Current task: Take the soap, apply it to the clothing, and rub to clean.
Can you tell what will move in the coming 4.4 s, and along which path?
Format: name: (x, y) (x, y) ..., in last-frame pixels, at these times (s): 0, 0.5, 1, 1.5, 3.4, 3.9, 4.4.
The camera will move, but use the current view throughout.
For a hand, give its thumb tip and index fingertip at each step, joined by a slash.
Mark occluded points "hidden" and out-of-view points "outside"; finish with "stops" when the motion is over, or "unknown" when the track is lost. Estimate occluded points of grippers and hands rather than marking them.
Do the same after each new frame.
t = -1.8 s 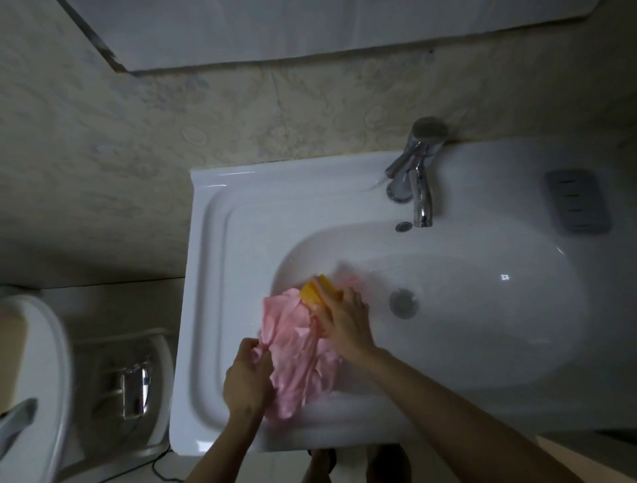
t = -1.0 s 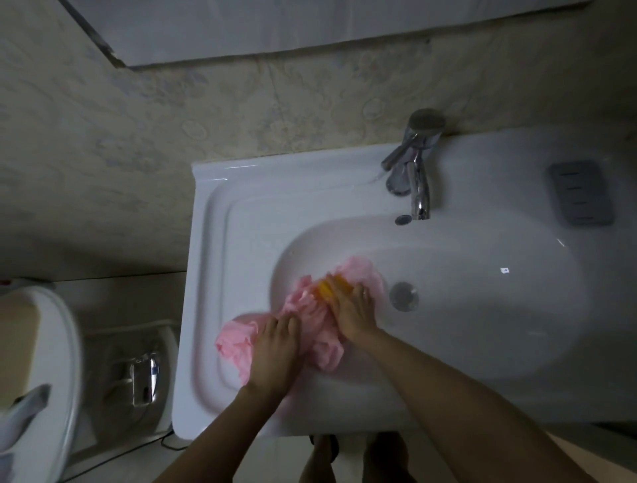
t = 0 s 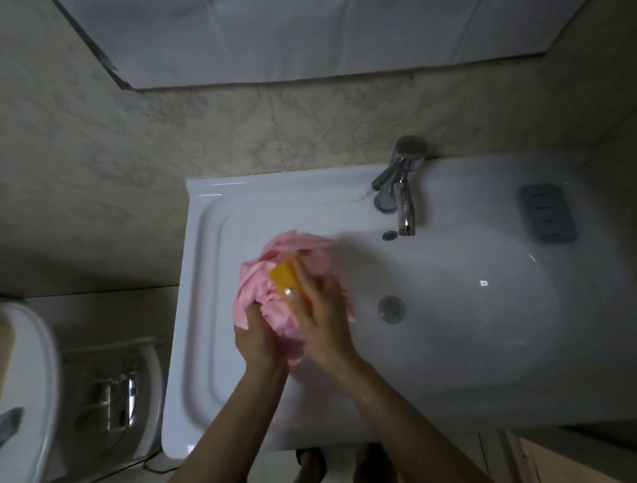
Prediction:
pink satin garment: (279, 295) (278, 333) (282, 339) (283, 338) (293, 337) (294, 343) (282, 332)
orange soap bar: (288, 278) (306, 309) (309, 322) (306, 320) hidden (539, 211) (539, 211)
left hand: (253, 298)/(256, 301) (239, 349)/(240, 348) (247, 346)/(248, 346) (249, 343)/(248, 344) (247, 347)/(241, 358) (254, 357)/(242, 319) (289, 401)/(274, 365)
right hand: (290, 292)/(292, 258) (304, 300)/(313, 298) (306, 323)/(307, 312) (302, 328)/(304, 311) unknown

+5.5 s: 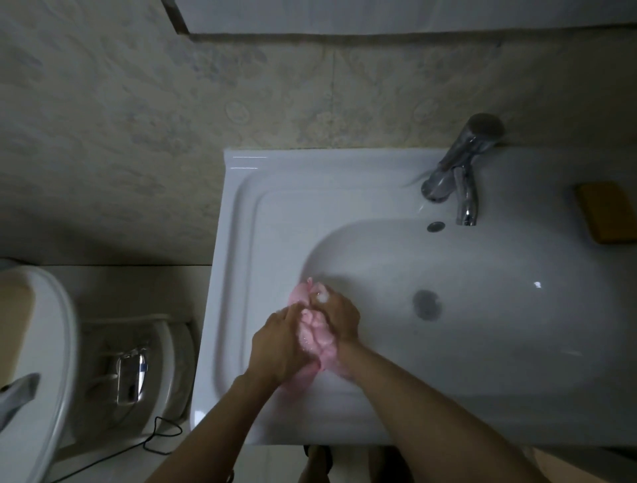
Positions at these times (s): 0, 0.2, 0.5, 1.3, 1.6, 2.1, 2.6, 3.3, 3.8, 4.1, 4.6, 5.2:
pink satin garment: (315, 336) (318, 329) (322, 326) (324, 328) (340, 329) (334, 310) (328, 335) (318, 344) (324, 342) (321, 350) (317, 334) (285, 321)
left hand: (326, 354)/(307, 308) (323, 339)/(307, 301) (334, 346)/(312, 305) (339, 323)/(327, 307) (338, 327)/(330, 297) (323, 345)/(331, 285) (338, 379)/(325, 324) (321, 347)/(307, 320) (314, 356)/(309, 321) (318, 346)/(310, 316) (321, 334)/(309, 312) (272, 319)/(264, 313)
right hand: (306, 290)/(310, 298) (321, 292)/(324, 293) (322, 276)/(325, 283) (324, 283)/(332, 289) (353, 293)/(350, 307) (359, 267)/(341, 271) (323, 285)/(319, 289) (307, 309)/(313, 301) (318, 289)/(320, 296) (319, 302)/(320, 301) (313, 294)/(316, 301) (262, 302)/(270, 297)

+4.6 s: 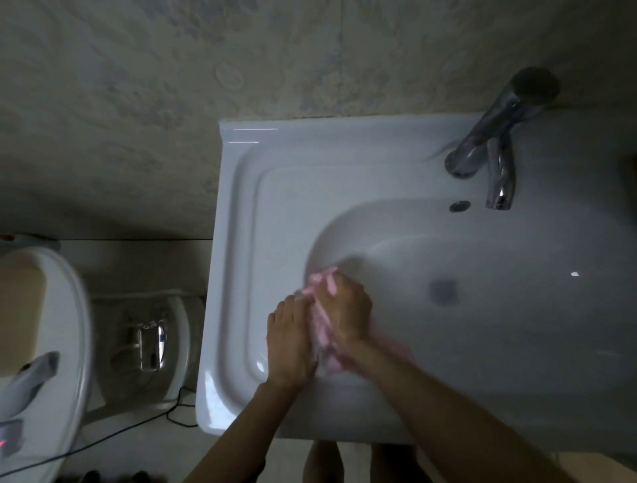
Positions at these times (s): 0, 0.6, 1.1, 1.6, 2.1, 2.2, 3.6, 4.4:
pink satin garment: (324, 325) (290, 312) (295, 303) (295, 295) (292, 300) (293, 302) (315, 272) (288, 280)
left hand: (329, 325)/(316, 302) (277, 309)/(269, 302) (292, 316)/(271, 297) (297, 313)/(275, 302) (282, 305)/(280, 307) (290, 312)/(281, 309) (310, 332)/(297, 295) (321, 324)/(278, 281)
right hand: (320, 281)/(324, 288) (265, 294)/(274, 287) (264, 282)/(271, 279) (283, 238)/(289, 236) (268, 289)/(274, 285) (285, 275)/(286, 277) (344, 267)/(332, 270) (260, 237)/(266, 216)

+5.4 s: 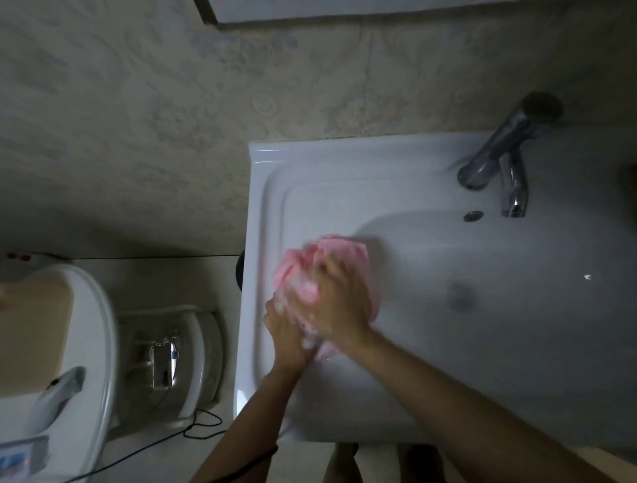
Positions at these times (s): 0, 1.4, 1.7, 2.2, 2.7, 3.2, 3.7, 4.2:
pink satin garment: (323, 286) (316, 289) (316, 306) (322, 306) (327, 302) (329, 301) (336, 298) (338, 287)
left hand: (326, 320)/(301, 302) (344, 306)/(305, 269) (355, 328)/(306, 283) (343, 343)/(324, 292) (348, 328)/(307, 295) (339, 326)/(318, 295) (330, 333)/(304, 306) (346, 323)/(317, 291)
right hand: (291, 298)/(307, 284) (334, 328)/(335, 331) (295, 262)/(311, 214) (316, 263)/(322, 243) (318, 238)/(326, 241) (290, 287)/(284, 273) (304, 305)/(303, 291) (315, 266)/(317, 253)

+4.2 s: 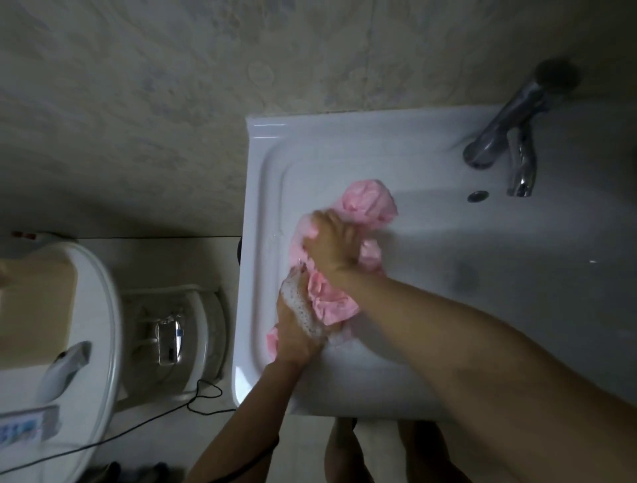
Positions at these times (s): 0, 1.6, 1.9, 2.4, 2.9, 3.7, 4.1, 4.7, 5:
pink satin garment: (336, 267) (313, 286) (322, 300) (323, 297) (321, 291) (328, 291) (327, 289) (331, 272) (338, 260)
left hand: (343, 302)/(315, 270) (347, 309)/(302, 252) (315, 333)/(285, 289) (316, 316)/(305, 295) (321, 304)/(301, 275) (331, 298)/(311, 285) (331, 297)/(305, 283) (342, 293)/(309, 265) (341, 279)/(301, 231)
right hand: (314, 245)/(317, 233) (306, 231)/(315, 222) (287, 266)/(295, 236) (298, 280)/(301, 272) (299, 251)/(306, 230) (304, 250)/(304, 244) (307, 260)/(310, 256) (311, 213)/(316, 204) (372, 248)/(361, 276)

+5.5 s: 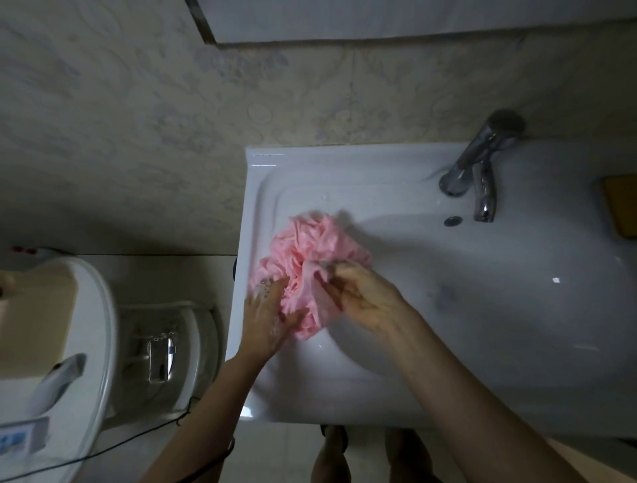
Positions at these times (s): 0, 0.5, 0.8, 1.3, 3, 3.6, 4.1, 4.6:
pink satin garment: (308, 270) (305, 276) (305, 281) (301, 278) (334, 250) (315, 248) (355, 241) (340, 212)
left hand: (309, 303)/(291, 283) (330, 313)/(296, 265) (329, 317)/(303, 286) (318, 319)/(296, 289) (336, 282)/(315, 261) (291, 214)/(291, 248) (274, 231)/(295, 232) (371, 284)/(348, 245)
right hand: (320, 279)/(323, 275) (307, 224)/(309, 221) (292, 256)/(308, 225) (296, 233)/(295, 211) (380, 217)/(344, 211) (357, 262)/(341, 230) (395, 215)/(400, 215) (334, 183)/(339, 178)

